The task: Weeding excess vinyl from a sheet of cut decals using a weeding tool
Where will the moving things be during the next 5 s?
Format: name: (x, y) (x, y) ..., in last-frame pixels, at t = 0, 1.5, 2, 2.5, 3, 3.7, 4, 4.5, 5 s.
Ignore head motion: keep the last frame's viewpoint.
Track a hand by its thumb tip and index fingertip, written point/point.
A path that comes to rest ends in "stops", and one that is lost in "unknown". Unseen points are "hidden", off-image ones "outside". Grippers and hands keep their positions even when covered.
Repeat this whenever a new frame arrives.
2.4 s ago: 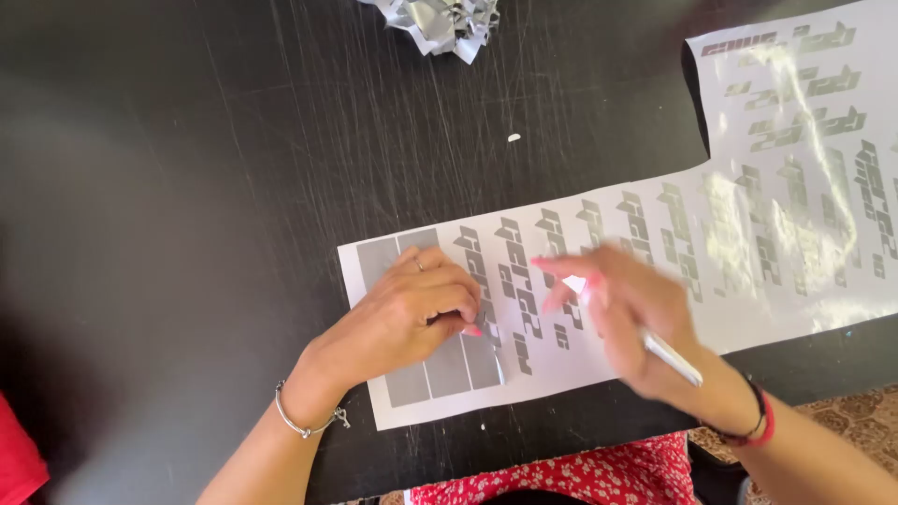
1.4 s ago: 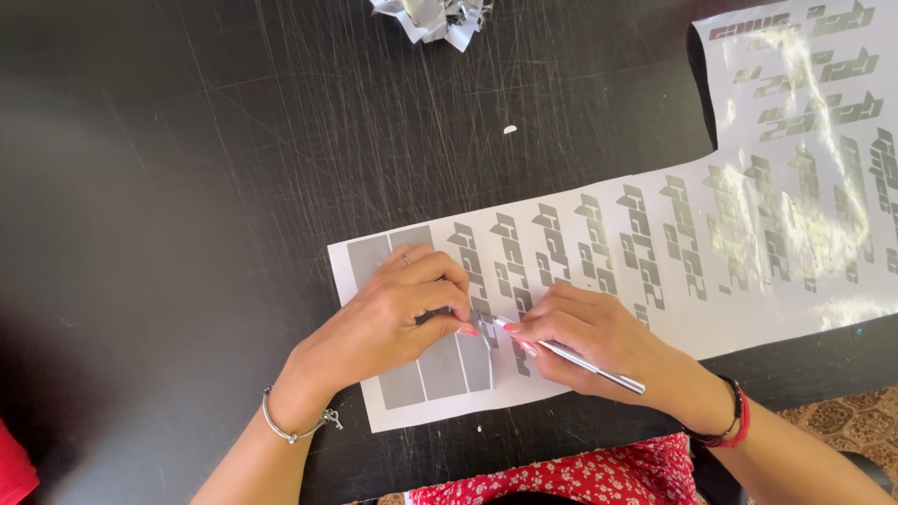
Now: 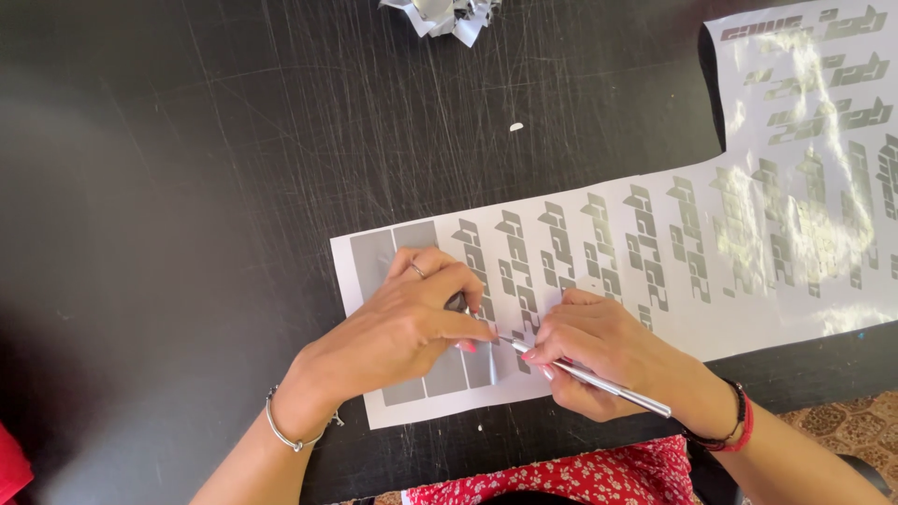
silver craft knife: (586, 376) (589, 402) (538, 378) (545, 401) (519, 342) (509, 340) (556, 360) (500, 407) (551, 484)
silver excess vinyl strip: (484, 331) (480, 335) (467, 320) (490, 348) (484, 346) (478, 332) (493, 319) (502, 306) (514, 339)
left hand: (471, 319)/(488, 345) (446, 305)/(506, 268) (416, 311)/(482, 259) (464, 350)/(493, 271) (491, 355)/(531, 315) (471, 310)/(479, 312) (472, 311)/(477, 304) (476, 317)/(480, 308) (479, 330)/(477, 330)
right hand: (545, 357)/(543, 367) (547, 364)/(528, 339) (510, 351)/(518, 331) (521, 367)/(520, 339) (500, 318)/(494, 300) (476, 335)/(477, 312) (520, 372)/(514, 348) (501, 427)/(494, 406) (523, 432)/(511, 427)

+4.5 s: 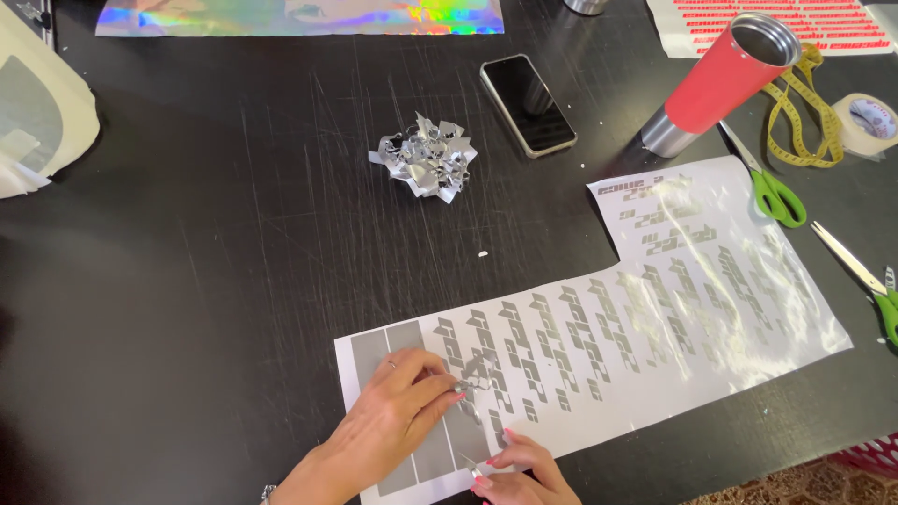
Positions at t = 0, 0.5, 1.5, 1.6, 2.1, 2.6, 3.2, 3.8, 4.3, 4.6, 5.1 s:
silver craft knife: (481, 480) outside outside outside outside outside (592, 486) (497, 348) (497, 349) (501, 348) (537, 370)
silver excess vinyl strip: (474, 386) (487, 413) (470, 391) (469, 396) (441, 477) (461, 475) (460, 482) stops
left hand: (454, 397)/(456, 390) (457, 410)/(455, 409) (454, 409)/(455, 391) (459, 420)/(454, 413) (435, 454)/(451, 470) (439, 452)/(464, 460) (440, 456)/(465, 462) (444, 445)/(467, 463) (438, 444)/(465, 463) (439, 447)/(466, 461) (440, 445)/(465, 454)
right hand: (484, 498)/(475, 480) (503, 496)/(492, 496) (491, 478)/(487, 467) (491, 477)/(486, 468) (493, 482)/(494, 483) (491, 483)/(495, 487) (555, 459)/(550, 465) (470, 383)/(477, 385) (472, 385)/(477, 388) (473, 383)/(479, 386) (494, 387)/(485, 373)

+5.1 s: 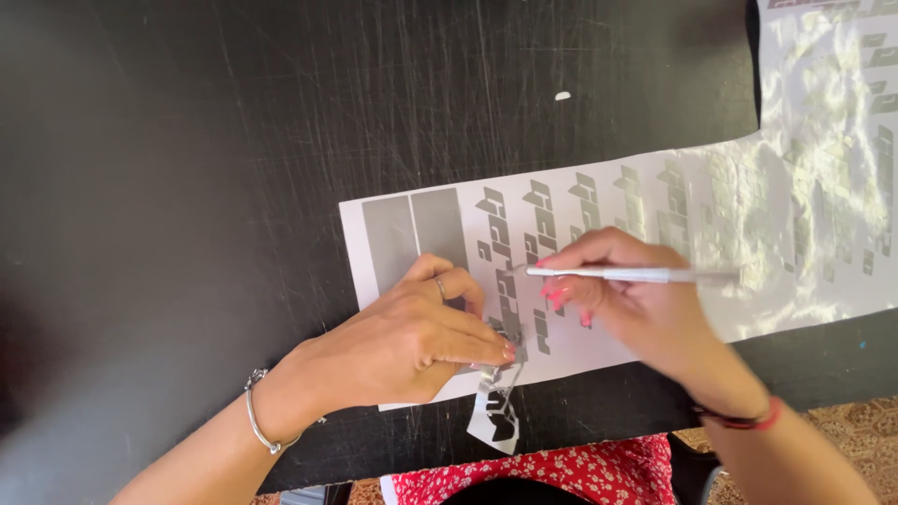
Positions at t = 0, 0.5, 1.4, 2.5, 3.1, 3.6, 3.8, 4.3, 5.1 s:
silver craft knife: (624, 275) (497, 223) (496, 225) (496, 228) (496, 228) (498, 227) stops
silver excess vinyl strip: (498, 389) (494, 390) (492, 388) (490, 400) (476, 413) (506, 409) (510, 418) (528, 399) (526, 401)
left hand: (482, 345)/(513, 361) (481, 340)/(510, 363) (474, 345)/(510, 365) (470, 367)/(512, 384) (459, 387)/(490, 413) (475, 371)/(503, 406) (489, 376)/(482, 406) (501, 391)/(503, 391) (501, 386)/(489, 399)
right hand: (560, 287)/(550, 268) (492, 268)/(498, 281) (487, 270)/(498, 275) (493, 264)/(496, 268) (488, 265)/(495, 271) (486, 274)/(498, 272) (486, 274)/(498, 273) (496, 275)/(502, 273) (495, 274)/(501, 277)

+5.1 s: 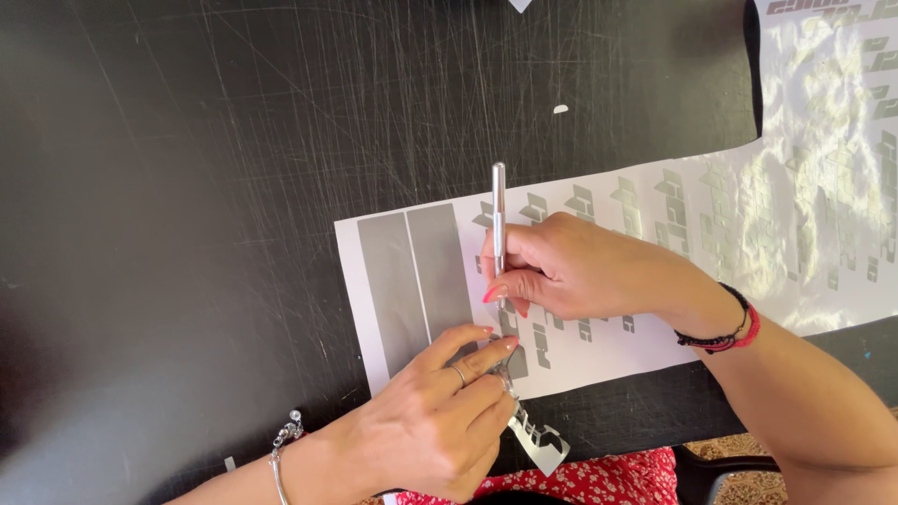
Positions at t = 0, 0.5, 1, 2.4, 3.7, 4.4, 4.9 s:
silver craft knife: (500, 238) (493, 242) (490, 244) (622, 403) (590, 420) (582, 417) (579, 414)
silver excess vinyl strip: (523, 421) (511, 429) (504, 433) (506, 435) (512, 425) (513, 424) (505, 424)
left hand: (498, 406)/(486, 418) (477, 400)/(493, 416) (474, 400)/(487, 415) (485, 394)/(486, 397) (488, 387)/(485, 386) (494, 391)/(486, 386) (485, 375)/(487, 383)
right hand: (491, 288)/(497, 290) (481, 286)/(494, 289) (484, 285)/(493, 288) (557, 385)/(564, 377) (557, 366)/(562, 380) (546, 362)/(555, 378) (546, 363)/(551, 374)

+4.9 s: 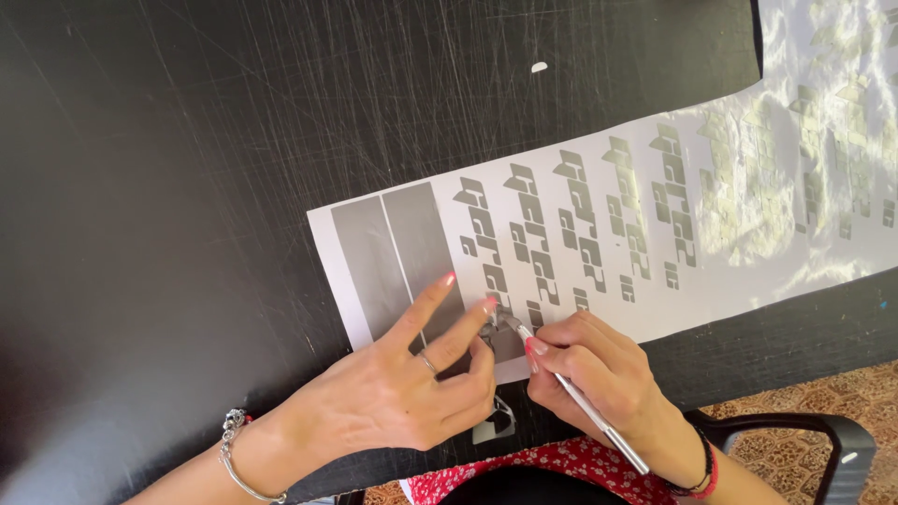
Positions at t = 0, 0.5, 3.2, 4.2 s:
silver craft knife: (575, 394) (578, 388) (717, 423) (886, 385)
white L-shaped decal sheet: (700, 212) (700, 212) (700, 212) (718, 231)
left hand: (473, 363)/(477, 369) (479, 374)/(475, 371) outside (491, 377)/(464, 233)
right hand: (539, 344)/(543, 356) (540, 336)/(544, 350) (674, 349)/(694, 376) (873, 341)/(859, 305)

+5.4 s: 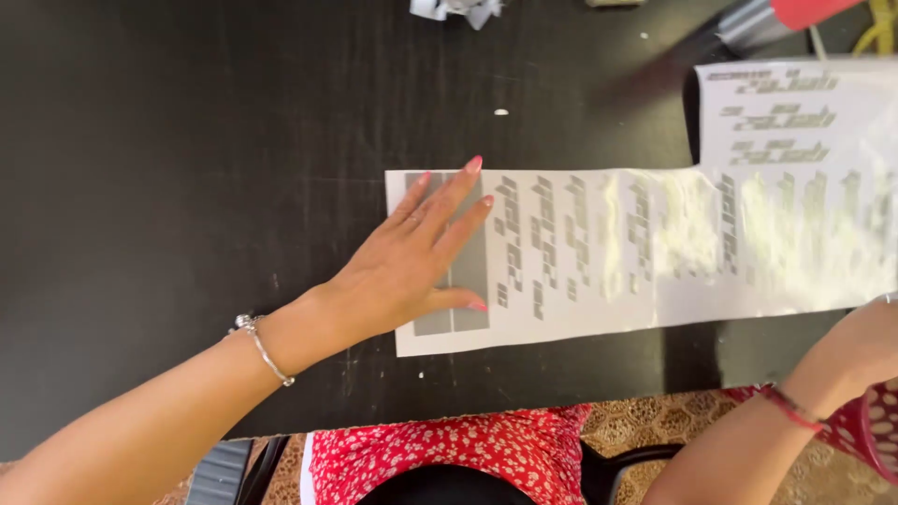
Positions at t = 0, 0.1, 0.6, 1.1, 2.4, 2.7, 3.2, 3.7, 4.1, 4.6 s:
silver craft knife: (845, 330) (853, 328) (545, 163) (566, 155) (557, 161) (553, 168) (555, 172) (555, 174) (555, 175) (547, 185)
left hand: (481, 307)/(489, 201) (480, 308)/(469, 205) (483, 263)/(471, 210) (468, 212)/(458, 163) (455, 188)/(460, 174) (453, 192)/(461, 196) (440, 187)/(446, 202) (444, 201)/(439, 214) (438, 207)/(432, 218) (445, 198)/(438, 208)
right hand: (873, 233)/(890, 243) (774, 240)/(792, 225) (515, 153)/(513, 145) (538, 142)/(532, 160) (529, 155)/(525, 173) (519, 168)/(517, 180) (519, 171)/(517, 182) (518, 172)/(518, 187) (517, 172)/(517, 188) (513, 186)/(513, 202)

